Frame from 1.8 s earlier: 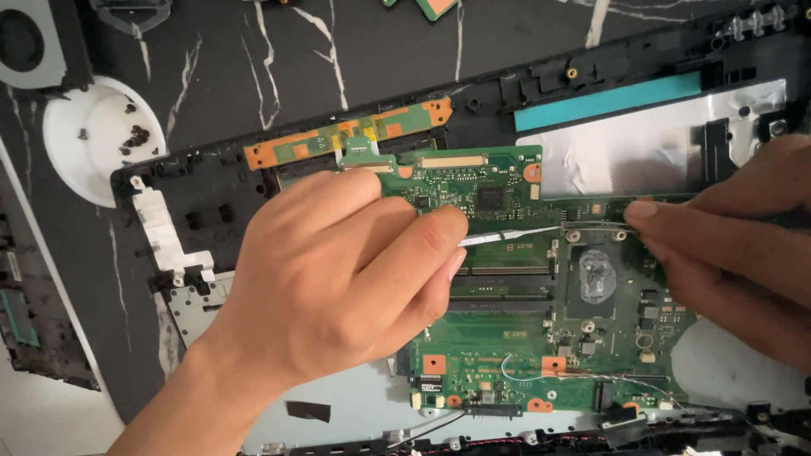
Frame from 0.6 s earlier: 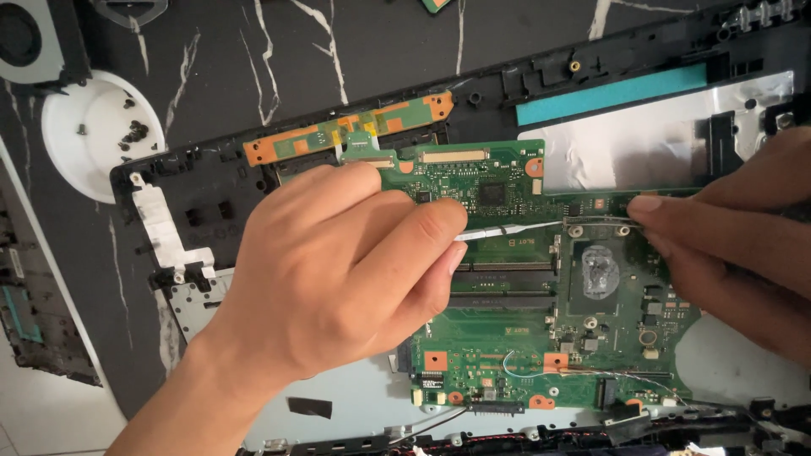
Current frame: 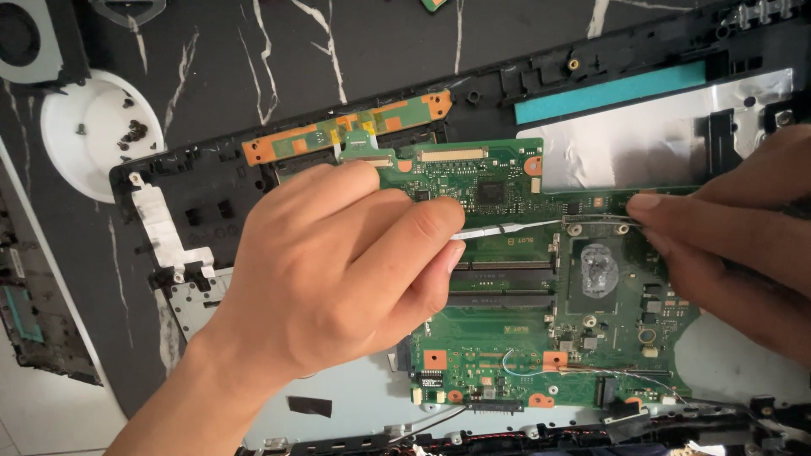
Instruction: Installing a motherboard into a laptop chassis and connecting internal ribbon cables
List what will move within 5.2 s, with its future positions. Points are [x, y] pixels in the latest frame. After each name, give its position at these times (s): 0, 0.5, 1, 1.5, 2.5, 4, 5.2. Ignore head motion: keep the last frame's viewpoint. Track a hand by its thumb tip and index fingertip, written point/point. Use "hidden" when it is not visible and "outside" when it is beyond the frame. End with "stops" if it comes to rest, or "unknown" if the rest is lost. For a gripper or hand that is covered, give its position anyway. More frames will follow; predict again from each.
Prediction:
right hand: [678, 243]/[638, 216] [679, 238]/[642, 215] [669, 250]/[637, 218] [666, 246]/[632, 219] [652, 248]/[622, 217] [664, 242]/[633, 212] [664, 236]/[638, 203]

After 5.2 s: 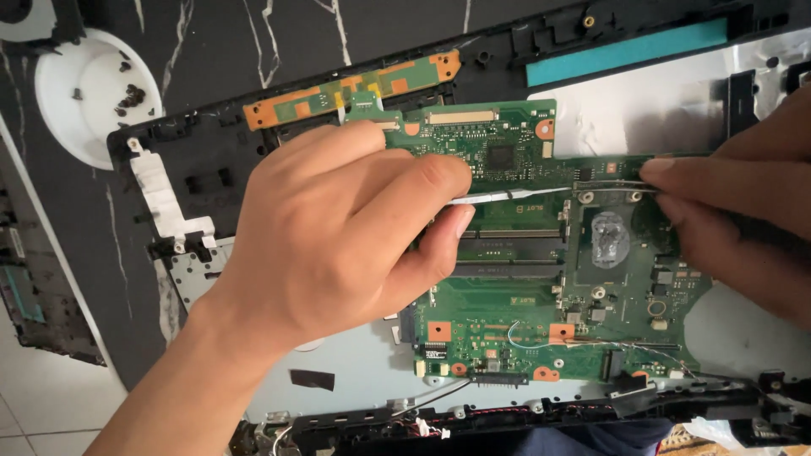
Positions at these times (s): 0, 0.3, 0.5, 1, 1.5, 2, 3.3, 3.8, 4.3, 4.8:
metal tweezers: [627, 185] [627, 186] [626, 185] [627, 184] [627, 183] [620, 184] [640, 178] [637, 186] [659, 194] [665, 184]
left hand: [443, 185]/[455, 187] [445, 185]/[457, 182] [443, 178]/[463, 178] [443, 174]/[470, 173] [438, 175]/[468, 175] [434, 174]/[456, 184] [435, 171]/[469, 174] [432, 177]/[452, 174] [433, 174]/[450, 181] [437, 176]/[453, 172]
right hand: [687, 214]/[661, 177] [686, 213]/[659, 173] [687, 213]/[659, 172] [687, 211]/[660, 170] [684, 213]/[658, 169] [679, 210]/[653, 172] [696, 208]/[676, 160] [694, 220]/[679, 162] [714, 222]/[697, 174] [719, 203]/[703, 158]

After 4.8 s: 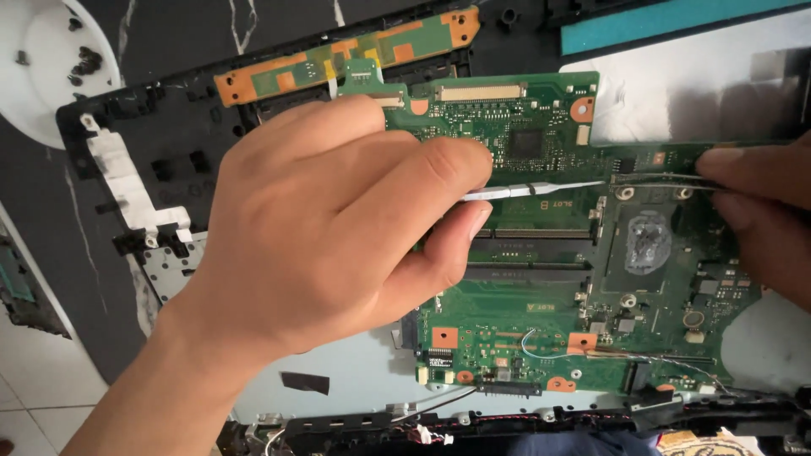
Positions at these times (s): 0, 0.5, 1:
thin silver craft knife: [507, 193] [510, 190] [525, 185]
metal tweezers: [678, 181] [685, 175] [703, 167]
left hand: [455, 168]/[478, 165] [445, 155]/[478, 166] [455, 139]/[488, 160]
right hand: [734, 202]/[720, 155] [730, 196]/[723, 149] [752, 189]/[740, 153]

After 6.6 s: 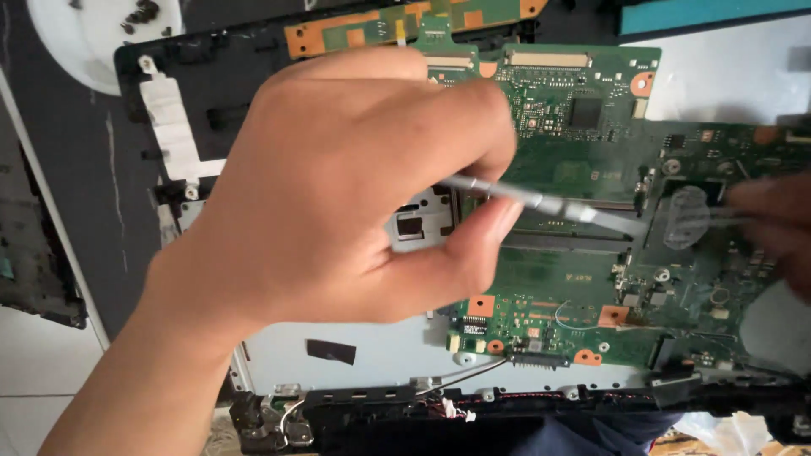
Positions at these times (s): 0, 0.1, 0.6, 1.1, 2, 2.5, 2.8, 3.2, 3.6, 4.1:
thin silver craft knife: [526, 199] [515, 230] [479, 236] [474, 242] [460, 256] [446, 254] [439, 250] [449, 241] [450, 244] [312, 337]
metal tweezers: [722, 218] [697, 249] [683, 270] [719, 294] [599, 302] [596, 301] [603, 286] [582, 253] [570, 245] [579, 247]
left hand: [475, 238]/[467, 228] [466, 240]/[457, 229] [439, 241]/[400, 234] [443, 224]/[414, 218] [418, 259]/[409, 258] [405, 256]/[409, 256] [397, 254]/[397, 254] [407, 242]/[409, 245] [413, 245]/[416, 245] [206, 374]/[158, 342]
right hand: [754, 208]/[733, 216] [750, 258]/[730, 230] [735, 287]/[694, 254] [783, 310]/[754, 270] [628, 317]/[627, 307] [626, 329]/[614, 296] [639, 305]/[629, 278] [616, 274]/[602, 248] [607, 267]/[592, 241] [614, 265]/[603, 241]

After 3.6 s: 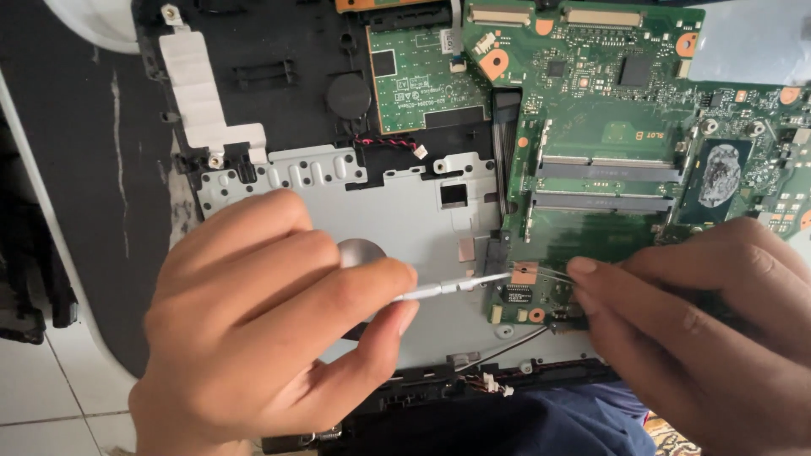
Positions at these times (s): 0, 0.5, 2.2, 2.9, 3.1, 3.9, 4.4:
thin silver craft knife: [441, 289] [283, 391] [224, 333] [449, 235] [481, 265] [506, 310] [573, 338]
metal tweezers: [560, 276] [570, 280] [603, 268] [673, 266] hidden hidden hidden
left hand: [400, 287]/[404, 290] [155, 444]/[89, 424] [213, 359]/[289, 371] [393, 278]/[437, 218] [405, 307]/[462, 252] [438, 327]/[456, 301] [488, 369]/[465, 374]
right hand: [596, 300]/[584, 276] [604, 300]/[596, 278] [637, 284]/[638, 270] [708, 300]/[733, 265] [683, 315]/[709, 284] [582, 322]/[586, 303] [623, 342]/[611, 308]

